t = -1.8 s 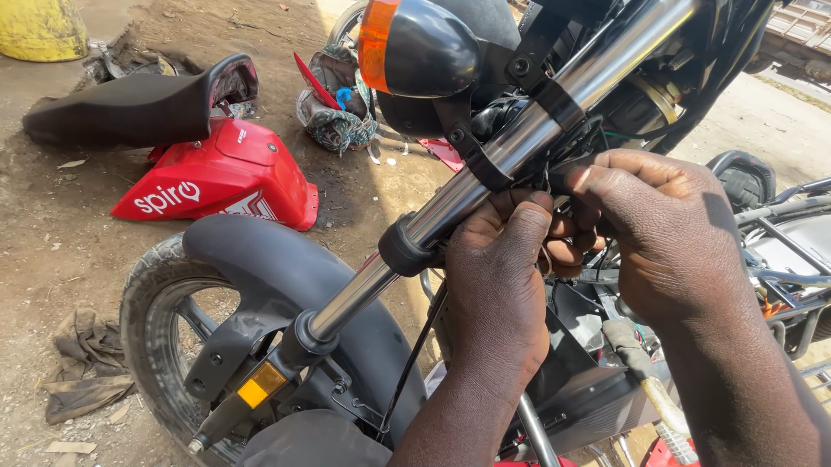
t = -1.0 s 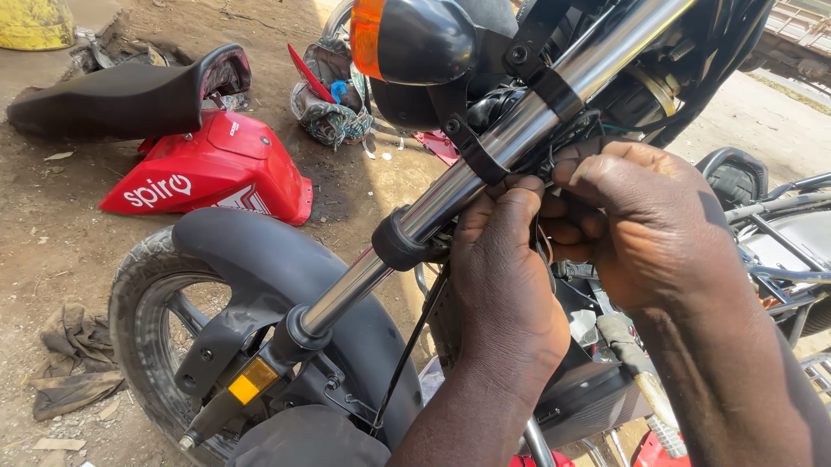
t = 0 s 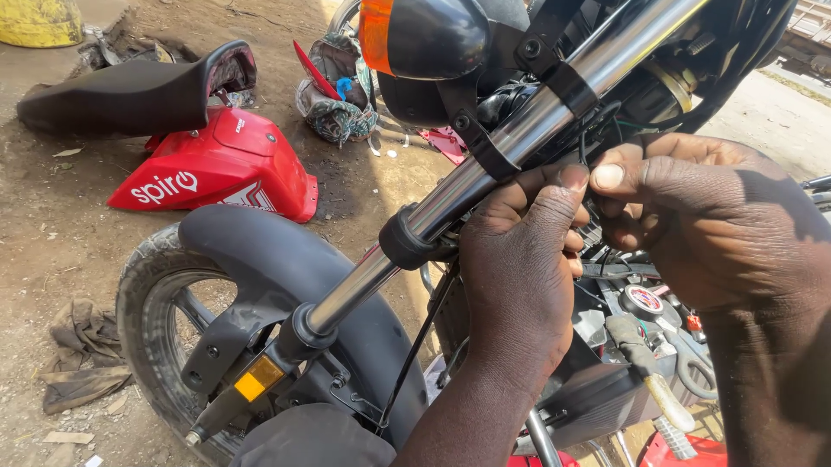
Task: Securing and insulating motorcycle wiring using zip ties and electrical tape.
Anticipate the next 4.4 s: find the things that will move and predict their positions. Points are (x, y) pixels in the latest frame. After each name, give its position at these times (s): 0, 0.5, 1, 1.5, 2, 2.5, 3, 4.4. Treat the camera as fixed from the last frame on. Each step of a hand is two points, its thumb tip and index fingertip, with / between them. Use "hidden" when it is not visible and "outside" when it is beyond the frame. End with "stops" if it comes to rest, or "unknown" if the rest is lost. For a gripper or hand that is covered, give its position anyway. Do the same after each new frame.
strip of black electrical tape: (588, 195) (584, 176) (557, 171) (545, 174) (564, 188) (579, 183) (567, 172) (570, 163)
bundle of thin motorcycle wires: (583, 169) (578, 179) (578, 171) (581, 158) (576, 165) (575, 171) (570, 180) (570, 171)
left hand: (573, 170)/(586, 181) (555, 195)/(573, 213) (575, 198)/(568, 254) (572, 197)/(557, 253) (561, 202)/(571, 166) (563, 186)/(575, 176) (545, 194)/(570, 165) (572, 190)/(579, 165)
right hand: (605, 175)/(626, 199) (603, 173)/(655, 211) (649, 107)/(598, 162) (579, 173)/(584, 178) (586, 179)/(579, 177) (633, 204)/(594, 196) (582, 164)/(589, 179) (631, 133)/(585, 160)

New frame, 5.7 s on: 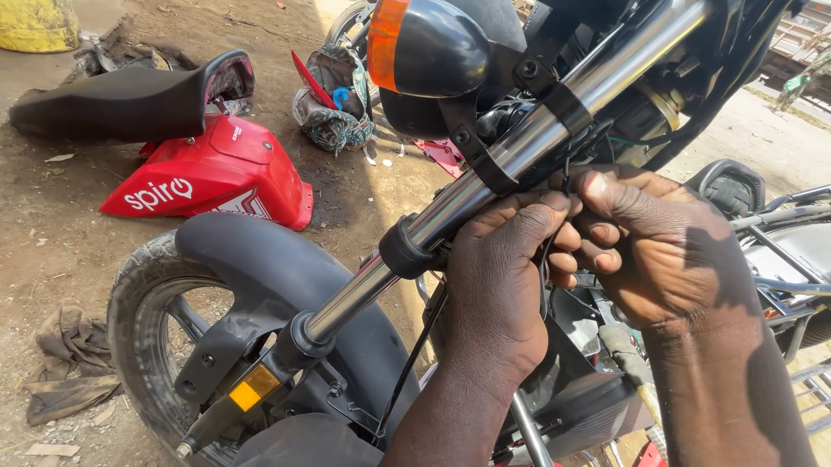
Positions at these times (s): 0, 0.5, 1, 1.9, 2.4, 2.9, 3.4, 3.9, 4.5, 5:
roll of black electrical tape: hidden hidden hidden (665, 309) (642, 302) (663, 346) (635, 359) (624, 372) (620, 377) (614, 373)
bundle of thin motorcycle wires: (566, 191) (561, 176) (555, 211) (539, 215) (512, 201) stops
left hand: (556, 206)/(573, 205) (555, 215)/(573, 201) (550, 236)/(556, 199) (533, 250)/(550, 200) (669, 286)/(713, 267) (701, 395)/(695, 306) (658, 394)/(674, 319) (628, 403)/(675, 343) (628, 411)/(676, 351) (622, 413)/(671, 353)
right hand: (582, 181)/(600, 223) (559, 192)/(555, 184) (562, 176)/(574, 206) (641, 233)/(640, 233) (645, 326)/(650, 315) (722, 396)/(693, 359) (668, 395)/(641, 373) (666, 380)/(666, 384) (661, 390)/(666, 386) (663, 389)/(657, 377)

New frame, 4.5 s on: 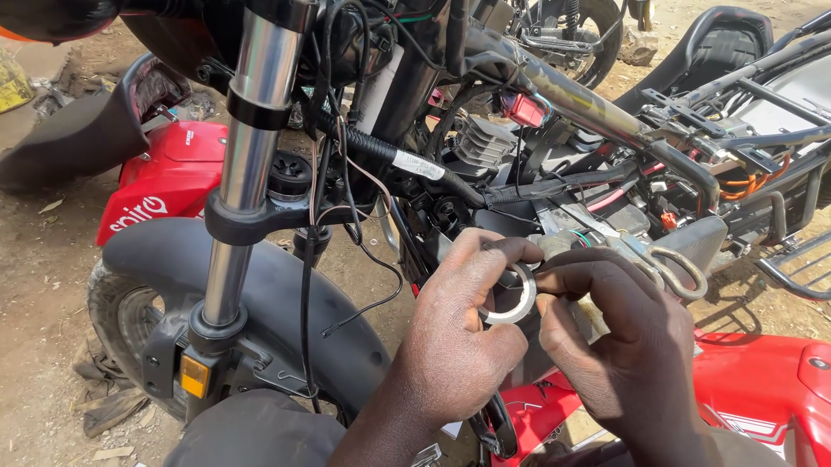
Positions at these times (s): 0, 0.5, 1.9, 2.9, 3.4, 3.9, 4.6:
roll of black electrical tape: (506, 293) (505, 290) (519, 325) (514, 352) (525, 373) (553, 411) (533, 318)
strip of black electrical tape: hidden hidden (573, 303) (562, 340) (582, 334) (616, 340) hidden
left hand: (497, 329)/(545, 253) (496, 331)/(543, 256) (564, 386)/(553, 278) (560, 400)/(546, 340) (531, 416)/(570, 330) (543, 458)/(609, 431) (551, 344)/(562, 284)
right hand: (543, 298)/(547, 293) (550, 295)/(546, 284) (597, 295)/(599, 310) (581, 337)/(572, 302) (625, 303)/(631, 274) (645, 298)/(652, 265) (647, 278)/(660, 262)

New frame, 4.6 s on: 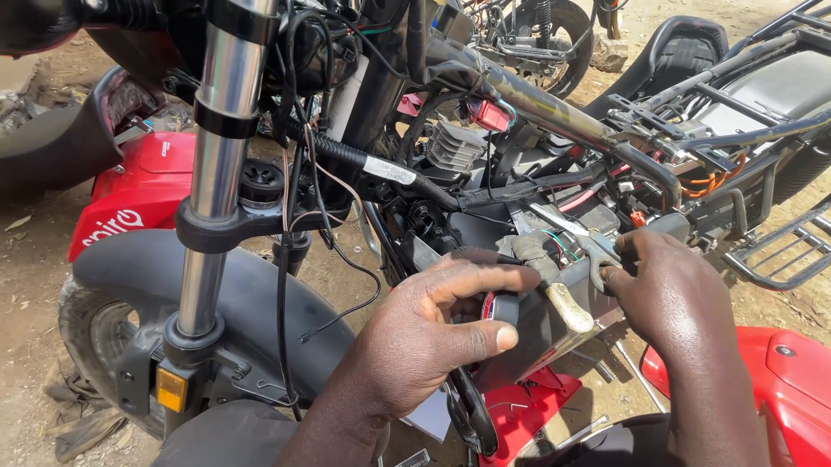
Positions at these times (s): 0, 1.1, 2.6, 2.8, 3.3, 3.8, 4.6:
roll of black electrical tape: (500, 313) (477, 328) (501, 295) (555, 221) (547, 218) (540, 216) (540, 216)
grey-handled scissors: (592, 249) (590, 316) (580, 258) stops
strip of black electrical tape: hidden (502, 247) (458, 209) (485, 232) (483, 280) (496, 298) (505, 248)
left hand: (515, 336)/(525, 279) (474, 370)/(527, 261) (503, 321)/(495, 219) (507, 311)/(499, 239) (463, 328)/(480, 324) (452, 351)/(461, 347) (322, 199)/(328, 180)
right hand: (613, 273)/(625, 258) (647, 354)/(610, 298) (501, 331)/(494, 258) (545, 242)/(555, 183) (502, 287)/(473, 262) (519, 301)/(539, 297) (517, 261)/(515, 258)

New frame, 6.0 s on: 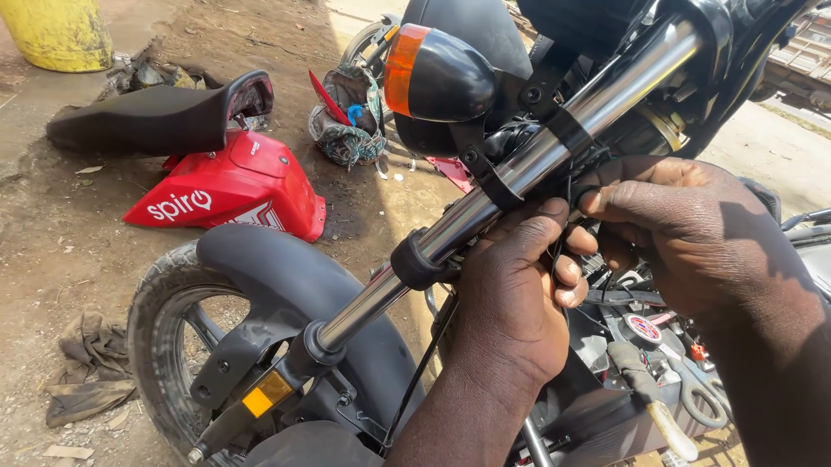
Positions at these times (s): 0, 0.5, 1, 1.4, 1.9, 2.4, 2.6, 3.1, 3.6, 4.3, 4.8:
strip of black electrical tape: (580, 205) (575, 201) (594, 197) (539, 211) (507, 229) (540, 218) (555, 213) (592, 201) (602, 211) (597, 213) (569, 220)
bundle of thin motorcycle wires: (570, 214) (567, 201) (578, 198) (581, 183) (559, 222) (559, 224) (564, 217) (588, 191) (577, 202) stops
left hand: (555, 224)/(561, 211) (565, 211)/(561, 194) (566, 233)/(574, 194) (541, 220)/(555, 226) (536, 207)/(565, 209) (538, 240)/(550, 302) (556, 249)/(552, 218) (584, 211)/(591, 254) (566, 224)/(590, 215) (564, 228)/(574, 199) (556, 247)/(568, 199)
right hand: (589, 196)/(607, 228) (587, 197)/(605, 229) (588, 215)/(580, 211) (514, 248)/(524, 274) (567, 179)/(585, 218) (566, 188)/(604, 224) (586, 195)/(603, 226) (618, 229)/(605, 217) (623, 237)/(621, 230) (618, 231)/(635, 225) (576, 232)/(586, 216)

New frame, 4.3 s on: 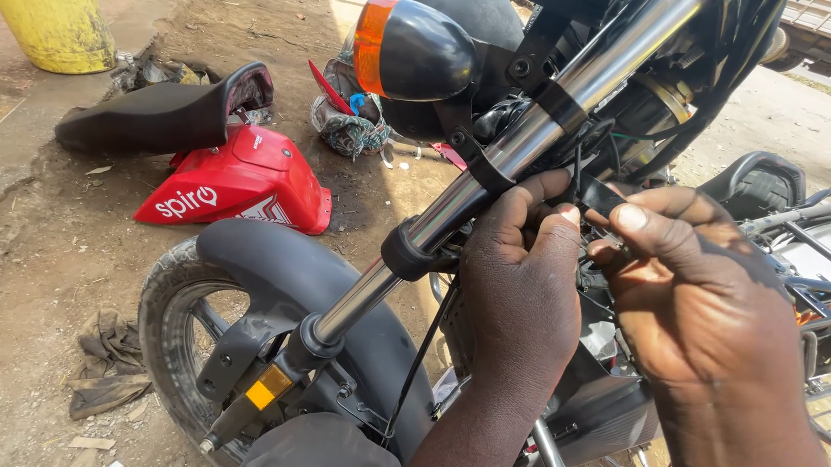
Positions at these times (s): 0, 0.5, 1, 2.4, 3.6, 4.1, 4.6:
strip of black electrical tape: (599, 197) (567, 207) (538, 241) (587, 200) (597, 223) (593, 227) (547, 219)
left hand: (563, 215)/(574, 183) (554, 236)/(567, 184) (558, 258)/(581, 196) (582, 213)/(597, 207) (559, 222)/(569, 203) (551, 222)/(575, 195) (522, 221)/(572, 204)
right hand: (621, 216)/(640, 210) (574, 220)/(585, 202) (604, 241)/(582, 198) (631, 218)/(594, 182) (623, 240)/(605, 215) (617, 241)/(605, 219) (548, 244)/(549, 218)

